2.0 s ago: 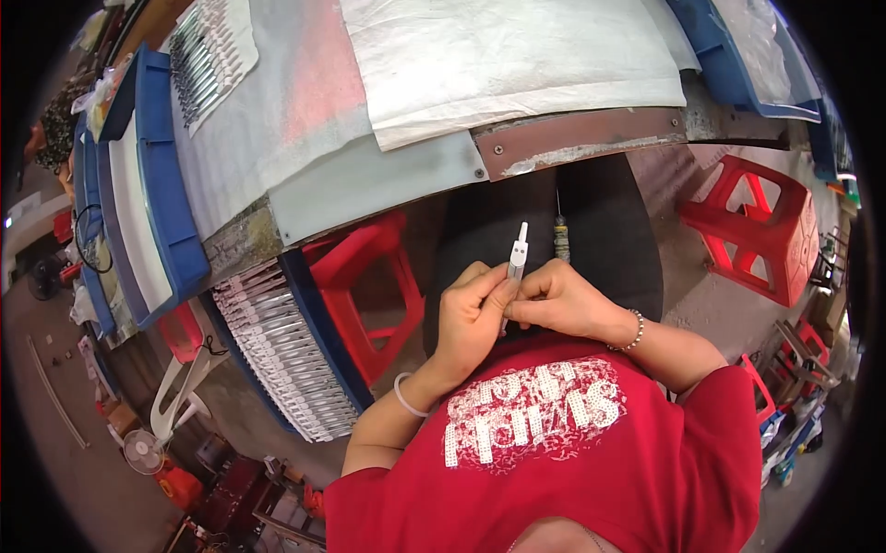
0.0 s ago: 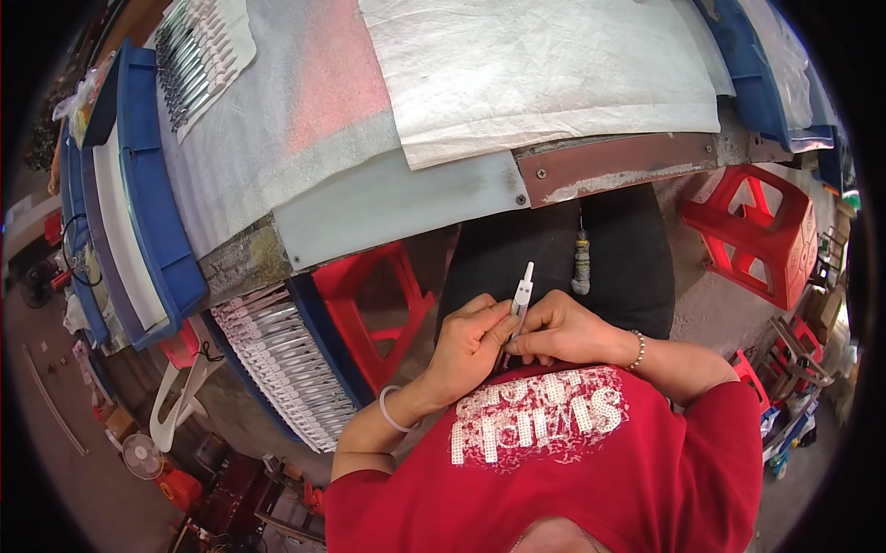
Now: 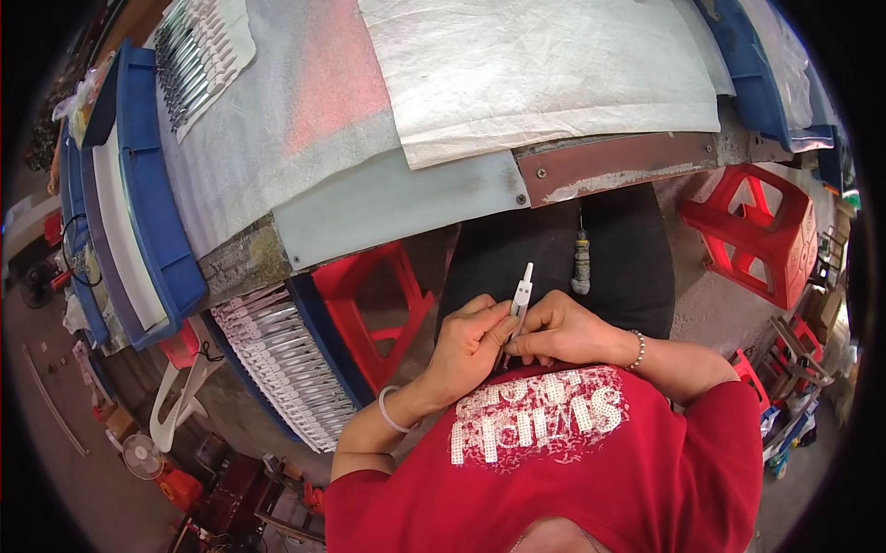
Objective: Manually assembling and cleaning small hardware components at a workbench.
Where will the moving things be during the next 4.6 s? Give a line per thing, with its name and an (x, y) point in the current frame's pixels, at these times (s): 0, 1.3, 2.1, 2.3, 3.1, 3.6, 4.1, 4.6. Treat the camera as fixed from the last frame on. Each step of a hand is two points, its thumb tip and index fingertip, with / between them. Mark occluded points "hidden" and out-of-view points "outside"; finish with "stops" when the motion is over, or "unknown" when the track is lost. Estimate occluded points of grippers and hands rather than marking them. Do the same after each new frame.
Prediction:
metal handle piece with white tip: (519, 311) (511, 293) (515, 287) (515, 286) (515, 279) stops
small screwdriver: (581, 259) (579, 257) (560, 297) (568, 301) (559, 287) (552, 287) (562, 294) (561, 293)
left hand: (514, 322)/(517, 315) (514, 289)/(531, 296) (525, 286)/(537, 300) (526, 288)/(531, 299) (526, 281)/(518, 286) (518, 279)/(525, 290) stops
right hand: (510, 348)/(523, 358) (571, 258)/(578, 229) (584, 322)/(569, 295) (581, 318)/(568, 292) (562, 310)/(542, 282) (579, 318)/(560, 291) (575, 303)/(558, 282) (577, 316)/(561, 285)

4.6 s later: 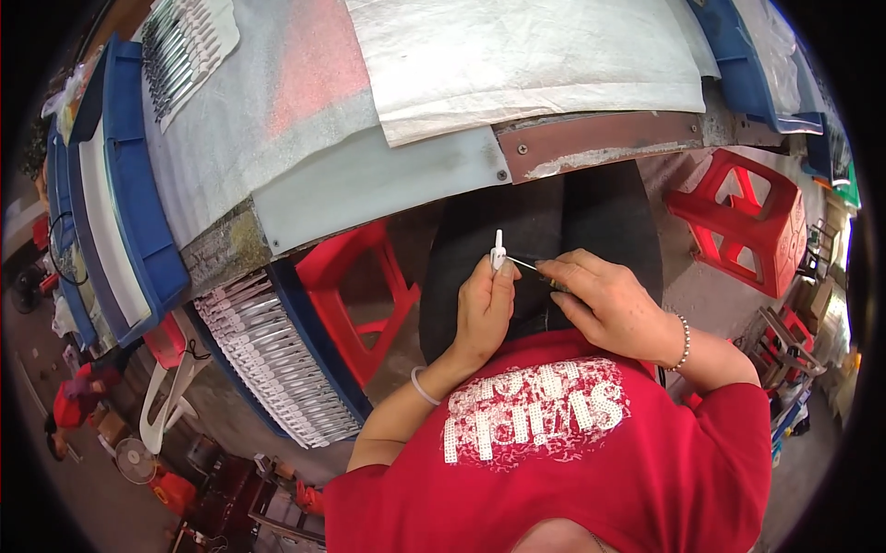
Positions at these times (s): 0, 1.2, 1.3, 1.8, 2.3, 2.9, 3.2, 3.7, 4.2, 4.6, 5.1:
metal handle piece with white tip: (497, 263) (497, 261) (495, 261) (498, 257) (499, 244) (493, 286) (490, 287) (485, 288) (480, 299) (473, 305) (458, 304)
small screwdriver: (545, 275) (530, 264) (516, 259) (512, 254) (522, 243) (574, 259) hidden hidden hidden hidden hidden
crumpled white wiping cloth: hidden hidden hidden hidden outside (540, 154) (473, 266) (483, 256) (495, 264) (503, 256) (489, 264)
left hand: (505, 266)/(514, 280) (505, 262)/(505, 266) (505, 264)/(506, 268) (508, 259)/(504, 266) (507, 254)/(506, 258) (492, 277)/(523, 271) (485, 290)/(481, 266) (477, 304)/(471, 292) (476, 311)/(468, 291) (473, 315)/(482, 316) (449, 313)/(467, 334)
right hand: (563, 299)/(545, 268) (546, 279)/(531, 260) (552, 285)/(530, 260) (547, 277)/(521, 253) (536, 260)/(521, 248) outside (531, 244)/(504, 232) (503, 287)/(488, 270) (514, 284)/(502, 266) (515, 281)/(500, 267) (521, 291)/(493, 279)

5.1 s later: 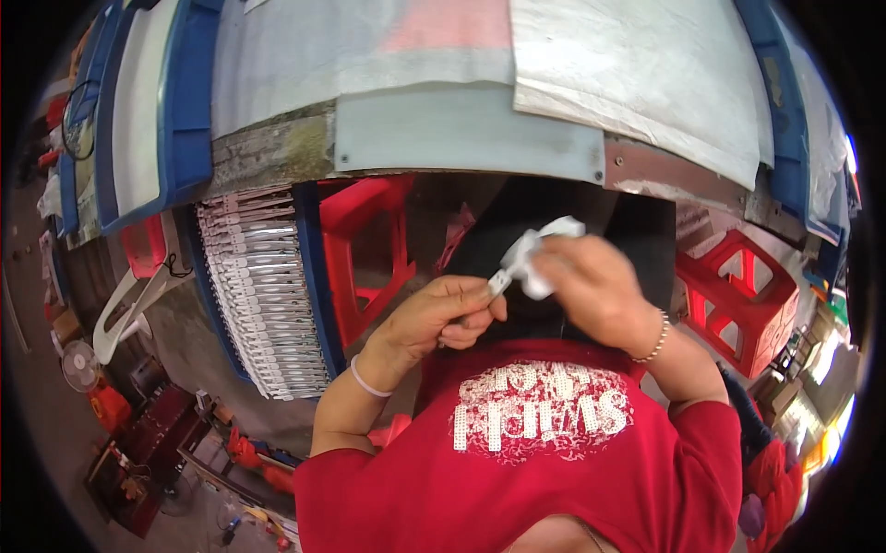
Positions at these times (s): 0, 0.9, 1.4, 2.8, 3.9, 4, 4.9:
metal handle piece with white tip: (496, 286) (399, 269) (307, 277) hidden hidden hidden hidden
crumpled white wiping cloth: (534, 257) (695, 130) (751, 77) stops
left hand: (485, 293)/(496, 318) (409, 265)/(428, 249) (308, 281)/(311, 250) (307, 284)/(306, 274) outside outside (395, 72)/(398, 46)
right hand: (564, 290)/(546, 270) (432, 301)/(397, 286) (327, 286)/(316, 274) (358, 217)/(339, 209) (571, 267)/(580, 246) (571, 266)/(581, 245) (577, 258)/(584, 243)

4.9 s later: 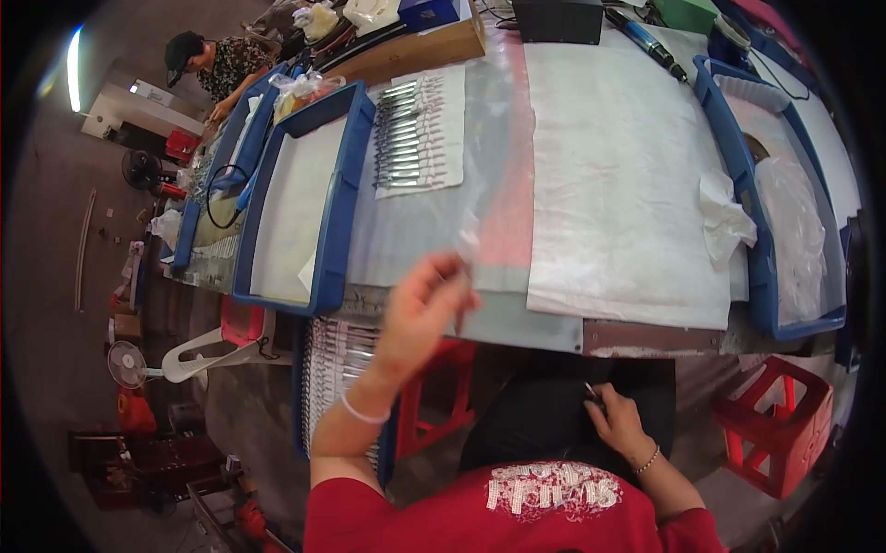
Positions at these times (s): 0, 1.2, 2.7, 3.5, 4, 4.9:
small screwdriver: (597, 397) (608, 400) (594, 421) (576, 406) (585, 411) (575, 410)
metal handle piece with white tip: (465, 270) (542, 405) (558, 404) stops
left hand: (460, 282)/(465, 263) (542, 408)/(555, 416) (561, 408)/(555, 411) stops
right hand: (588, 406)/(596, 394) (589, 409)/(597, 385) (588, 424)/(589, 407) (585, 430)/(579, 405) (583, 424)/(579, 403) (585, 433)/(585, 419)

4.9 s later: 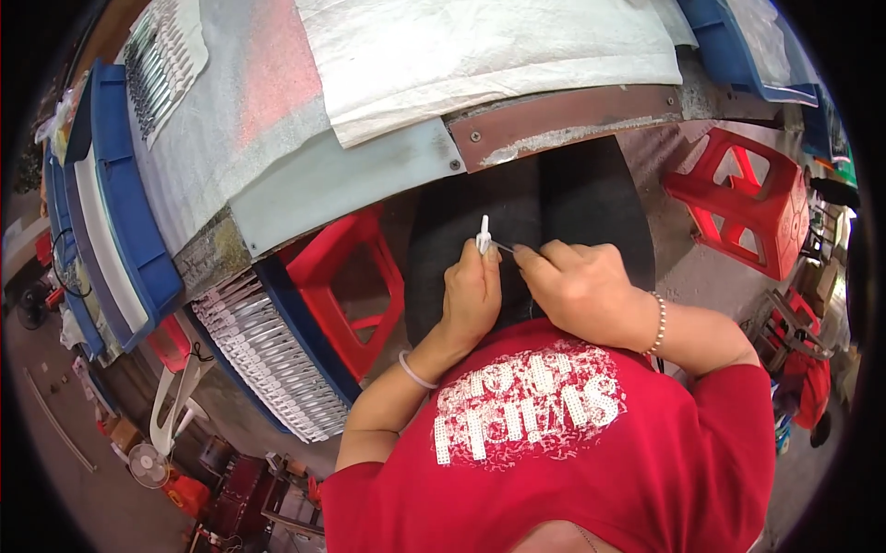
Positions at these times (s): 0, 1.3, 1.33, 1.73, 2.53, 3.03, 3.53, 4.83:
small screwdriver: (509, 250) (518, 245) (519, 249) (533, 260) (533, 248) (508, 242) (518, 252) (532, 243)
right hand: (536, 276)/(527, 257) (549, 288)/(528, 257) (549, 289)/(528, 258) (543, 274)/(524, 252) (529, 264)/(507, 242) (529, 265)/(511, 242) (547, 287)/(529, 253) (523, 262)/(509, 240)

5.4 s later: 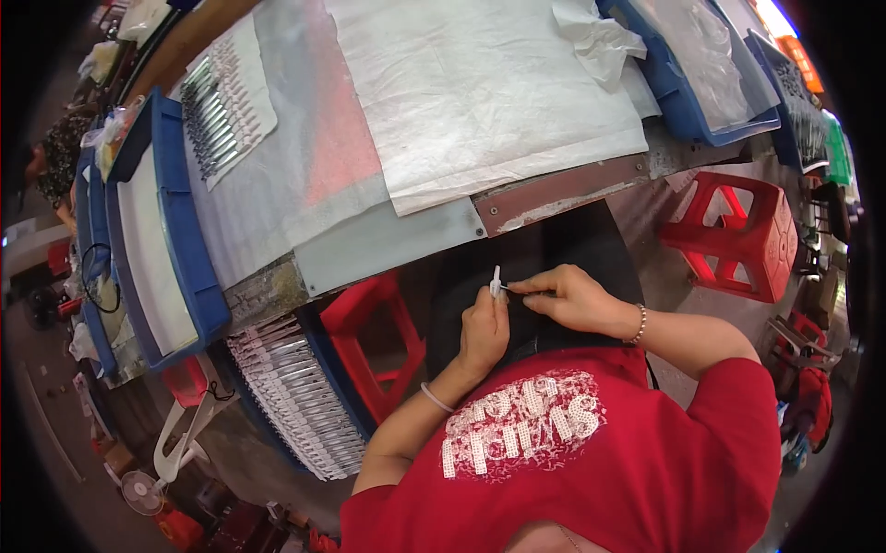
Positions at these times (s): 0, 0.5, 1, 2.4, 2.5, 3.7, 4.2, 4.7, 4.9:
small screwdriver: (518, 289) hidden hidden (537, 303) (537, 303) (552, 294) (536, 305) (543, 302) (528, 300)
metal handle piece with white tip: (496, 290) (498, 313) (511, 305) (503, 323) (501, 322) (475, 296) (495, 303) stops
left hand: (501, 296)/(499, 299) (507, 315)/(515, 304) (512, 313)/(514, 302) (499, 332)/(503, 323) (497, 332)/(502, 326) (482, 305)/(494, 310) (503, 305)/(518, 307) (506, 305)/(510, 311) (502, 302)/(501, 307)
right hand: (530, 302)/(514, 285) (507, 339)/(508, 343) (511, 336)/(518, 343) (499, 353)/(508, 360) (497, 353)/(508, 361) (554, 316)/(545, 286) (559, 324)/(541, 302) (551, 315)/(539, 296) (544, 313)/(535, 300)

